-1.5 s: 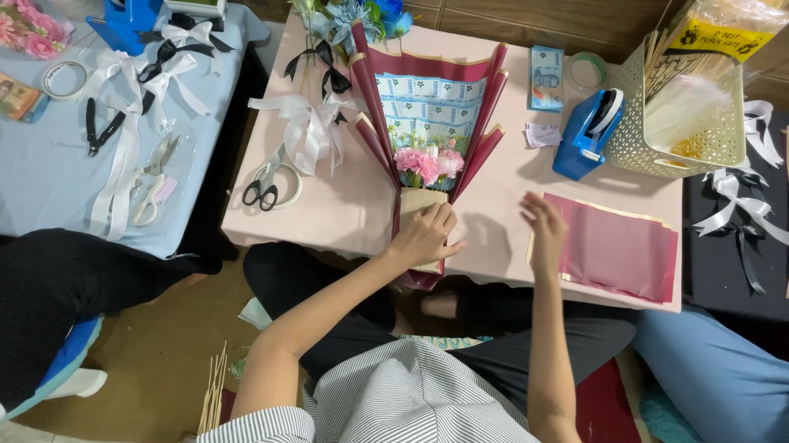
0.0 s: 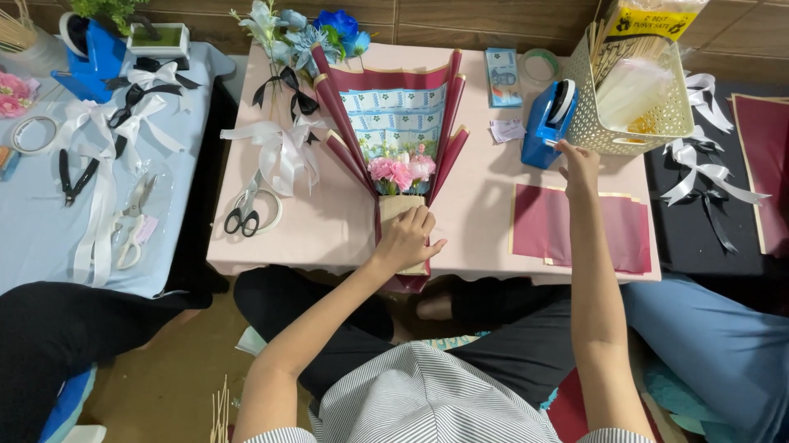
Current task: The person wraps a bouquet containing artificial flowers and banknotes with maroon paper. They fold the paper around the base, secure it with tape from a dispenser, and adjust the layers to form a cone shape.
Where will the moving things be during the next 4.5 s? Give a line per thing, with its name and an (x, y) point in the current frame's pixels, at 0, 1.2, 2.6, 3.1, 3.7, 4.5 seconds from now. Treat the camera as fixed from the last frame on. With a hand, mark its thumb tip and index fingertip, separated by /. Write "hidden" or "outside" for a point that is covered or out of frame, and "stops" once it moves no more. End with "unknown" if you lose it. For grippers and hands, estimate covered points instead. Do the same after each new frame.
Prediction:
right hand: (554, 139)/(556, 147) (554, 163)/(556, 166) (432, 209)/(427, 207) stops

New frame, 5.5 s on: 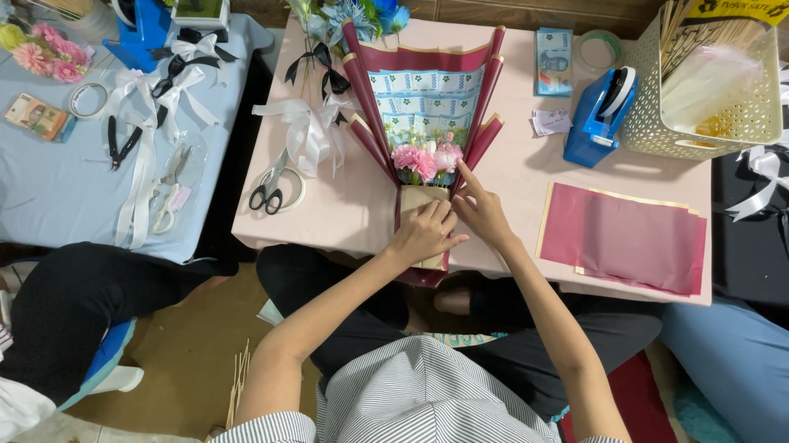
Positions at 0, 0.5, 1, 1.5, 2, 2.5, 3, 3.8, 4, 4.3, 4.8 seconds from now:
left hand: (468, 239)/(448, 218) (467, 239)/(449, 218) (469, 240)/(449, 219) (470, 238)/(446, 223) (467, 240)/(444, 225) (466, 237)/(441, 229) (451, 241)/(449, 223) stops
right hand: (456, 200)/(458, 161) (455, 206)/(463, 162) (455, 208)/(465, 166) (455, 204)/(448, 194) (449, 203)/(447, 201) (443, 202)/(440, 199) (448, 200)/(445, 196) (443, 202)/(436, 181) (453, 192)/(445, 173) (462, 212)/(446, 203) (462, 219)/(444, 203)

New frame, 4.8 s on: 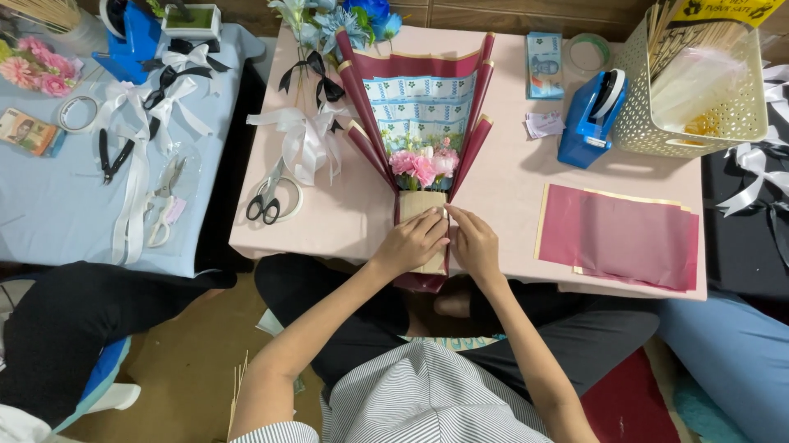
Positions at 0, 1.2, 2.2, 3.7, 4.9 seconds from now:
left hand: (451, 241)/(449, 220) (445, 238)/(448, 224) (418, 216)/(391, 191) (416, 221)/(383, 185) (416, 220)/(390, 182)
right hand: (461, 222)/(443, 206) (467, 225)/(452, 201) (452, 196)/(453, 207) (458, 189)/(454, 198) (459, 196)/(454, 202)

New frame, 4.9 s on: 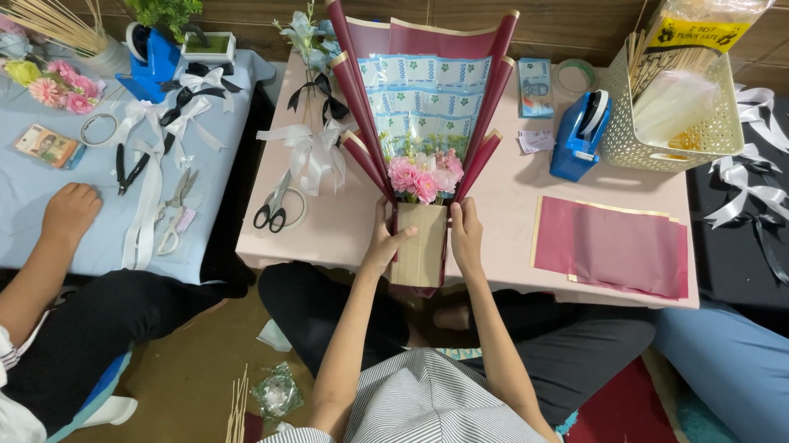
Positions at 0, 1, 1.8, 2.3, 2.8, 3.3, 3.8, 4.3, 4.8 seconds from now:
maroon-wrapped bouquet of flowers and banknotes: (420, 158) (417, 156) (408, 152) (411, 146) (424, 136) (437, 135) (425, 133) (438, 131) (439, 130)
left hand: (416, 225)/(391, 190) (412, 223)/(386, 190) (408, 219)/(383, 188) (409, 216)/(387, 186) (419, 213)/(402, 176) (433, 226)/(415, 183) (434, 222)/(428, 191) (411, 213)/(430, 198) (444, 227)/(426, 202)
right hand: (457, 203)/(452, 210) (457, 204)/(450, 213) (449, 215)/(442, 219) (455, 219)/(442, 215) (443, 220)/(429, 219) (446, 224)/(433, 215) (458, 231)/(461, 220) (461, 225)/(468, 216) (448, 226)/(480, 191)

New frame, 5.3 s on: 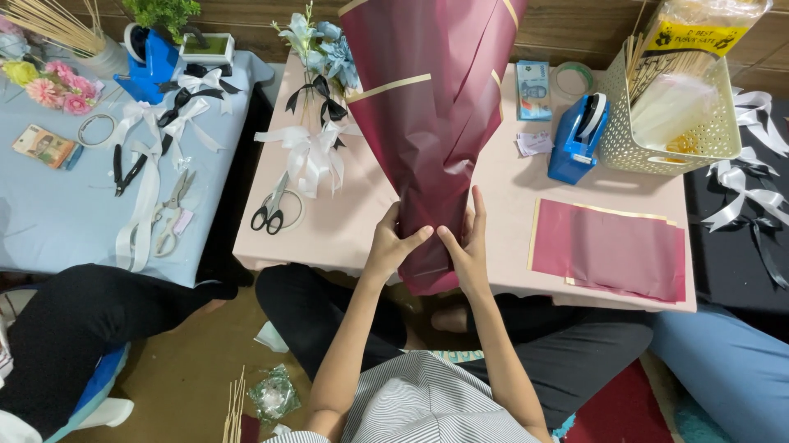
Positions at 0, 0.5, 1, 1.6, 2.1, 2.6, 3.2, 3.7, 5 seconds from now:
maroon-wrapped bouquet of flowers and banknotes: (432, 133) (426, 133) (402, 135) (396, 136) (404, 138) stops
left hand: (435, 226)/(421, 206) (429, 222)/(415, 205) (416, 220)/(404, 206) (411, 223)/(401, 209) (416, 225)/(406, 210) (419, 226)/(408, 209) (418, 227)/(407, 209) (417, 224)/(406, 207) (426, 233)/(398, 205)
right hand: (439, 227)/(479, 186) (457, 220)/(493, 185) (594, 145)/(591, 150) (588, 144)/(596, 152) (585, 155)/(589, 162) (582, 161)/(584, 168) (580, 164)/(581, 169) (509, 199)/(513, 197) (435, 225)/(443, 150)

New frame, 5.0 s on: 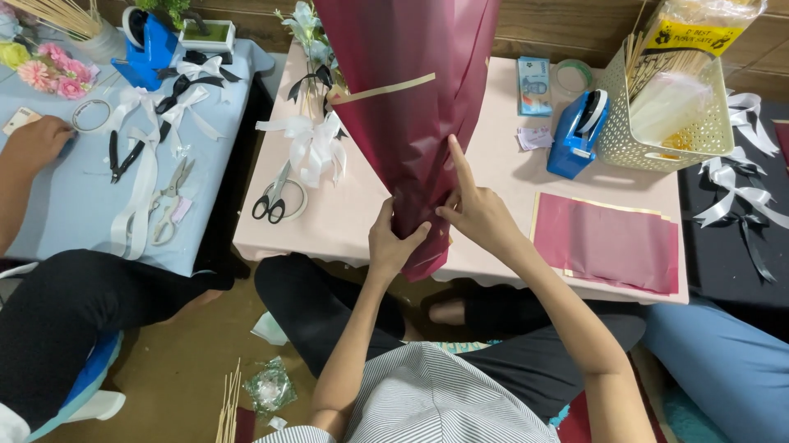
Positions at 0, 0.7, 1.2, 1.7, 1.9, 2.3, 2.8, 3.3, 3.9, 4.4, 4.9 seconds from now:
maroon-wrapped bouquet of flowers and banknotes: (417, 124) (416, 127) (389, 122) (461, 137) (465, 141) (431, 140) (417, 149) (418, 151) stops
left hand: (431, 223)/(402, 195) (430, 220)/(410, 198) (419, 210)/(389, 191) (433, 237)/(435, 211) (425, 226)/(398, 192) (421, 217)/(401, 191) (418, 212)/(389, 191) stops
right hand: (441, 215)/(451, 140) (437, 210)/(483, 141) (437, 223)/(434, 193) (450, 226)/(446, 210) (452, 231)/(447, 217) (451, 217)/(458, 196) (431, 209)/(448, 187) (452, 206)/(451, 193) (458, 190)/(454, 198) stops

